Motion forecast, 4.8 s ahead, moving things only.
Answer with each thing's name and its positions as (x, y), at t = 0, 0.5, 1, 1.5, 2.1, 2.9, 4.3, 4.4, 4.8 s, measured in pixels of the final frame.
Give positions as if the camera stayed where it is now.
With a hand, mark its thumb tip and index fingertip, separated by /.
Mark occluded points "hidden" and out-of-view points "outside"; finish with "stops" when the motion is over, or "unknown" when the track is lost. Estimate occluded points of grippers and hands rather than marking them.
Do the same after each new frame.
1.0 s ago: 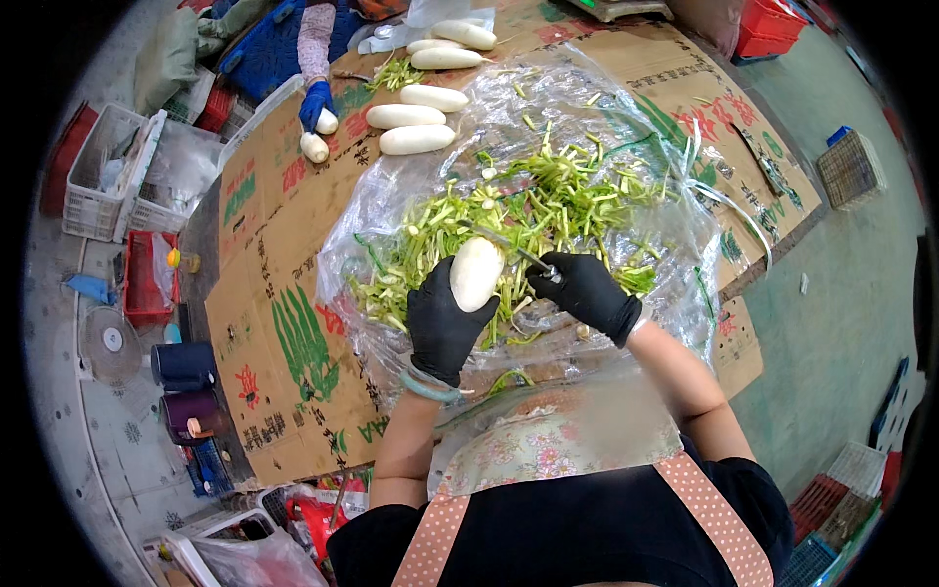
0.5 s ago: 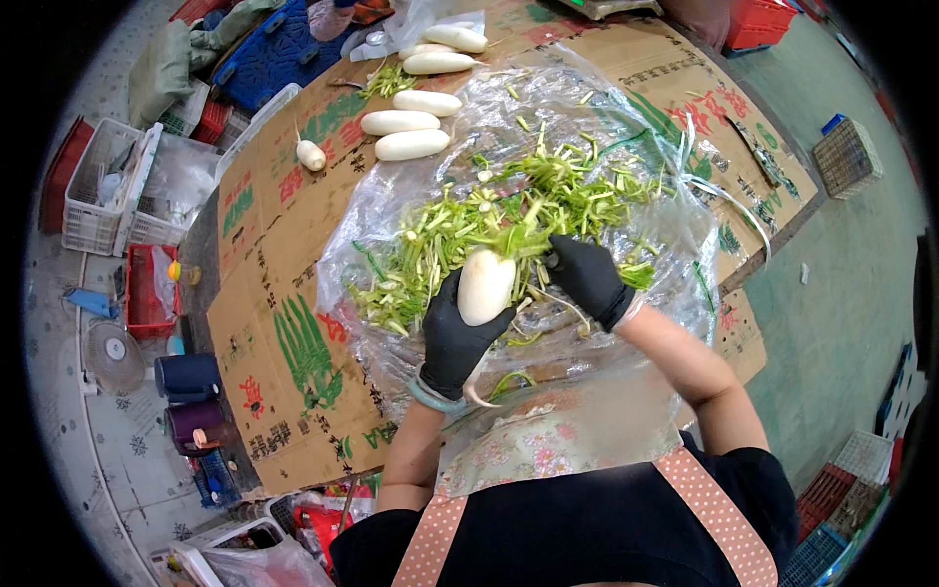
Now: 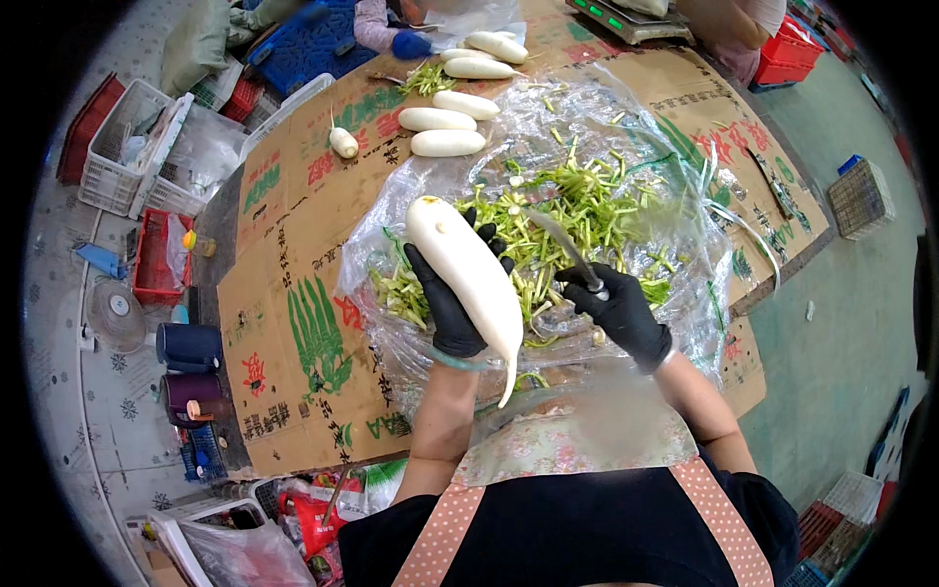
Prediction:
large white radish with long root: (467, 276) (484, 305) (473, 332) (438, 338) (453, 317) (461, 255) (447, 143) (447, 143) (447, 131)
knife with pale handle: (569, 249) (574, 216) (589, 256) (539, 288) (516, 326) (488, 255) (301, 386) stops
clear plastic bag with green trimmings: (540, 242) (540, 242) (540, 242) (540, 242) (540, 242) (540, 242) (551, 205) (541, 200) (543, 220)
left hand: (409, 252)/(458, 222) (453, 266)/(506, 269) (466, 301)/(499, 297) (445, 338)/(483, 335) (401, 305)/(434, 289) (344, 276)/(338, 258) (379, 247)/(377, 228) (378, 232)/(371, 212) (401, 262)/(365, 250)
right hand: (566, 290)/(565, 280) (577, 263)/(586, 274) (581, 299)/(593, 319) (530, 342)/(540, 358) (471, 379)/(489, 342) (464, 291)/(457, 266) (735, 208)/(739, 210) (687, 173)/(699, 178) (444, 166)/(470, 123)

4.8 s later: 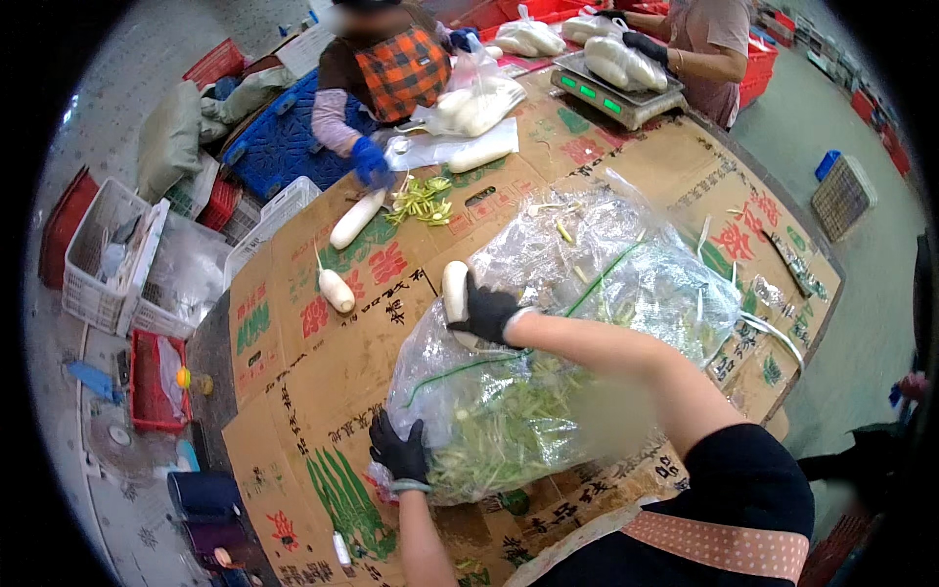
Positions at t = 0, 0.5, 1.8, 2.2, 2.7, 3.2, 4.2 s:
large white radish with long root: (458, 298) (503, 161) (503, 161) (503, 161) (503, 161) (503, 161) hidden
knife with pale handle: (343, 555) (343, 555) (343, 555) (345, 543) (621, 372) (692, 317) (692, 317)
clear plastic bag with green trimmings: (558, 345) (543, 356) (577, 456) (725, 515) outside outside outside
left hand: (421, 424)/(380, 413) (412, 430)/(387, 422) (503, 563)/(493, 546) (355, 550)/(345, 549) (611, 389)/(607, 380) (517, 322)/(516, 299) (679, 471)/(683, 454)
right hand: (454, 325)/(474, 266) (562, 223)/(562, 196) (624, 498)/(625, 472) (775, 561)/(783, 529) outside/(784, 586) (764, 576)/(772, 561) outside

